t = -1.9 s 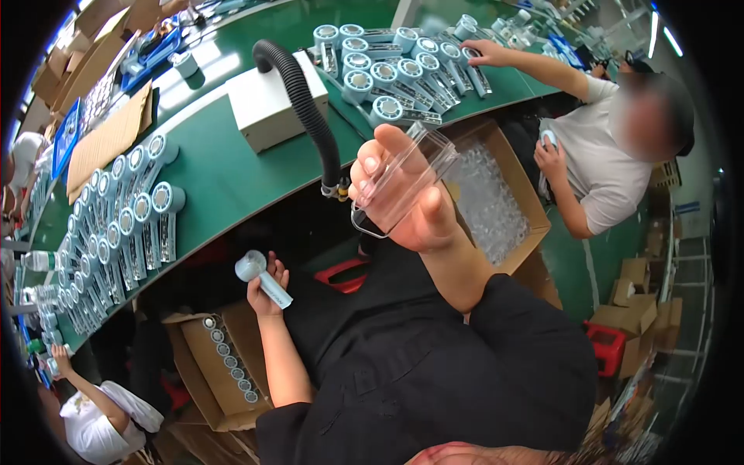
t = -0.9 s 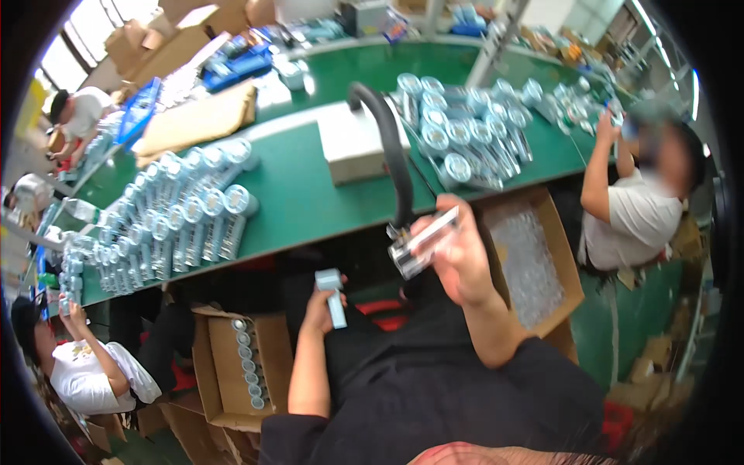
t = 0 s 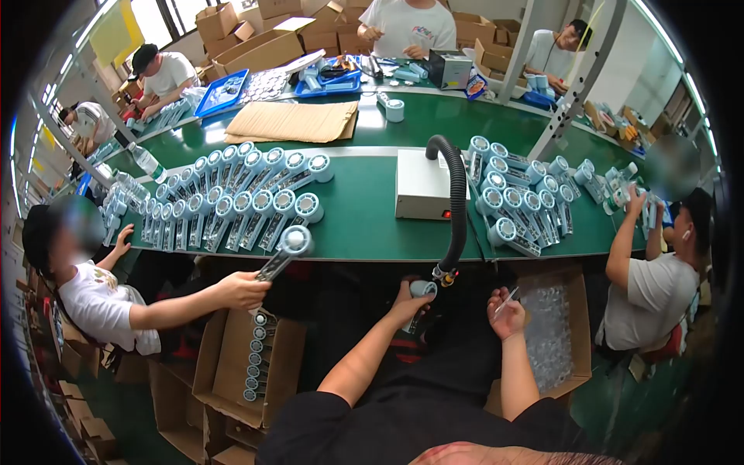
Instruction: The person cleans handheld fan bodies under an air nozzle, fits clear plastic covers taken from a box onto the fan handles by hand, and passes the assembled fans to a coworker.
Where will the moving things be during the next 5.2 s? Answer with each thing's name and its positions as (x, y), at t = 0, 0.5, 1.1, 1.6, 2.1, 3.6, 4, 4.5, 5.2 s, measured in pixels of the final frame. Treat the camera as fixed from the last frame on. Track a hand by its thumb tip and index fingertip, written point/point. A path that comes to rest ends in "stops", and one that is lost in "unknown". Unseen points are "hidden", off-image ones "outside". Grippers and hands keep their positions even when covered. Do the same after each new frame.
clear plastic handle cover: (506, 302) (504, 300) (502, 300) (501, 301) (495, 303) (414, 298) (420, 302) (419, 324) (427, 299)
light blue handheld fan: (420, 302) (426, 298) (420, 294) (424, 282) (420, 294) (365, 298) (367, 297) (372, 306) (382, 313)
left hand: (431, 296)/(420, 283) (421, 280)/(427, 277) (418, 276)/(422, 275) (409, 260)/(421, 262) (417, 276)/(429, 277) (345, 285)/(362, 268) (355, 283)/(345, 269) (344, 287)/(360, 267) (354, 296)/(365, 272)
right hand: (510, 304)/(505, 286) (507, 303)/(505, 285) (505, 304)/(503, 286) (504, 303)/(502, 286) (498, 302)/(492, 288) (417, 287)/(414, 280) (426, 282)/(417, 284) (422, 314)/(425, 293) (403, 319)/(435, 270)

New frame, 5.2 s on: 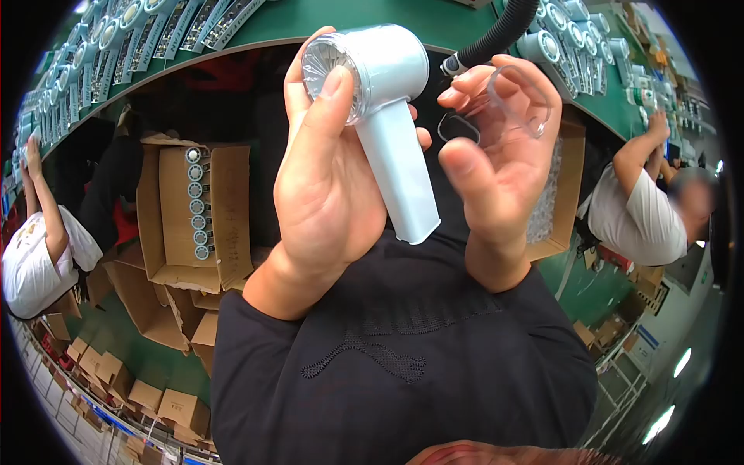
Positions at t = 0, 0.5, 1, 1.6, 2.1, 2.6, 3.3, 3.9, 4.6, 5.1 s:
clear plastic handle cover: (494, 110) (479, 114) (429, 124) (430, 130) (373, 200) (393, 190) (360, 178) (366, 172) (488, 124) (510, 142)
light blue handheld fan: (386, 126) (388, 130) (368, 184) (328, 121) (254, 193) (204, 201) (61, 176) (44, 232) (36, 210) (22, 254)
left hand: (315, 85)/(342, 32) (316, 86)/(362, 45) (370, 158)/(353, 120) (301, 177)/(301, 116) (228, 201)/(190, 142) (183, 200)/(173, 132) (49, 188)/(54, 174) (36, 249)/(41, 245) (29, 221)/(28, 208) unknown
right hand: (436, 144)/(511, 55) (450, 119)/(488, 59) (414, 178)/(392, 109) (373, 139)/(416, 101) (307, 236)/(360, 168) (333, 213)/(362, 170) (345, 170)/(348, 147) (351, 161)/(354, 148) (474, 118)/(475, 112) (521, 116)/(509, 116)

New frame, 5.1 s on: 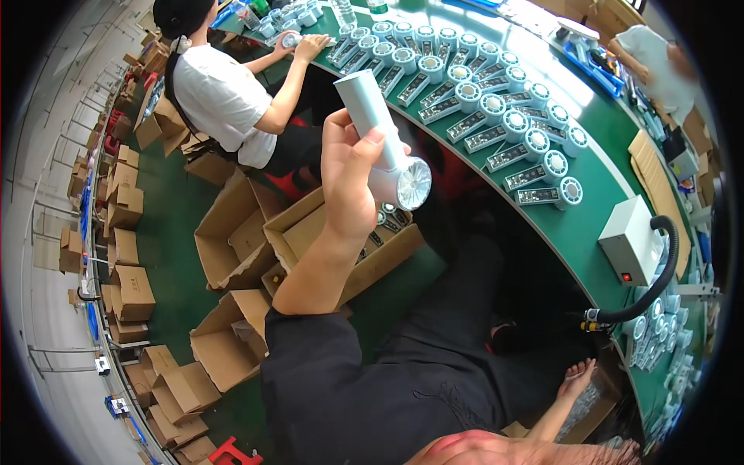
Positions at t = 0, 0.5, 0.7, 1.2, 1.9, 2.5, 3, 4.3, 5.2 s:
light blue handheld fan: (385, 142) (385, 147) (363, 103) (318, 110) (313, 105) (331, 102) (322, 90) hidden hidden
light blue handheld fan: (552, 194) (552, 194) (552, 194) (552, 194) (552, 194) (552, 194) (552, 194) (560, 215) (587, 284)
left hand: (372, 134)/(366, 108) (370, 138)/(372, 114) (342, 90)/(353, 83) (299, 99)/(307, 97) (295, 99)/(302, 94) (316, 93)/(327, 89) (302, 87)/(321, 82) (572, 240)/(571, 217) (605, 288)/(618, 266)

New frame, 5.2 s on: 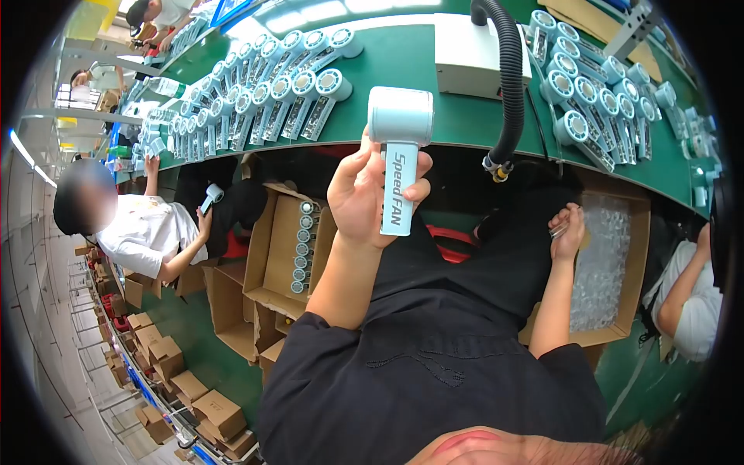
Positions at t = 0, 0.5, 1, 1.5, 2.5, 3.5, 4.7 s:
clear plastic handle cover: (559, 230) (558, 226) (557, 224) (561, 222) hidden (461, 186) (421, 217)
light blue handheld fan: (400, 153) (434, 185) (474, 194) (486, 175) (482, 161) (409, 193) (383, 185)
left hand: (364, 155)/(396, 110) (413, 209)/(419, 146) (472, 182)/(469, 168) (469, 149)/(488, 160) (455, 150)/(473, 145) (348, 196)/(375, 175) (338, 198)/(343, 171)
right hand: (576, 210)/(569, 205) (571, 207)/(566, 201) (568, 205)/(563, 201) (568, 206)/(563, 199) (492, 168)/(479, 161) (465, 168)/(462, 163) (433, 218)/(423, 215)

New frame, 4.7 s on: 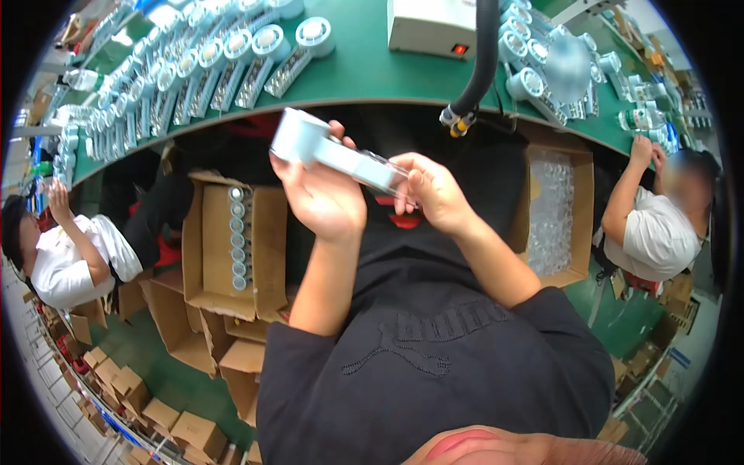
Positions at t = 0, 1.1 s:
clear plastic handle cover: (389, 174) (520, 357)
light blue handheld fan: (329, 151) (461, 362)
left hand: (294, 161)/(296, 129) (483, 355)/(484, 336)
right hand: (406, 173)/(389, 173) (535, 372)/(528, 355)

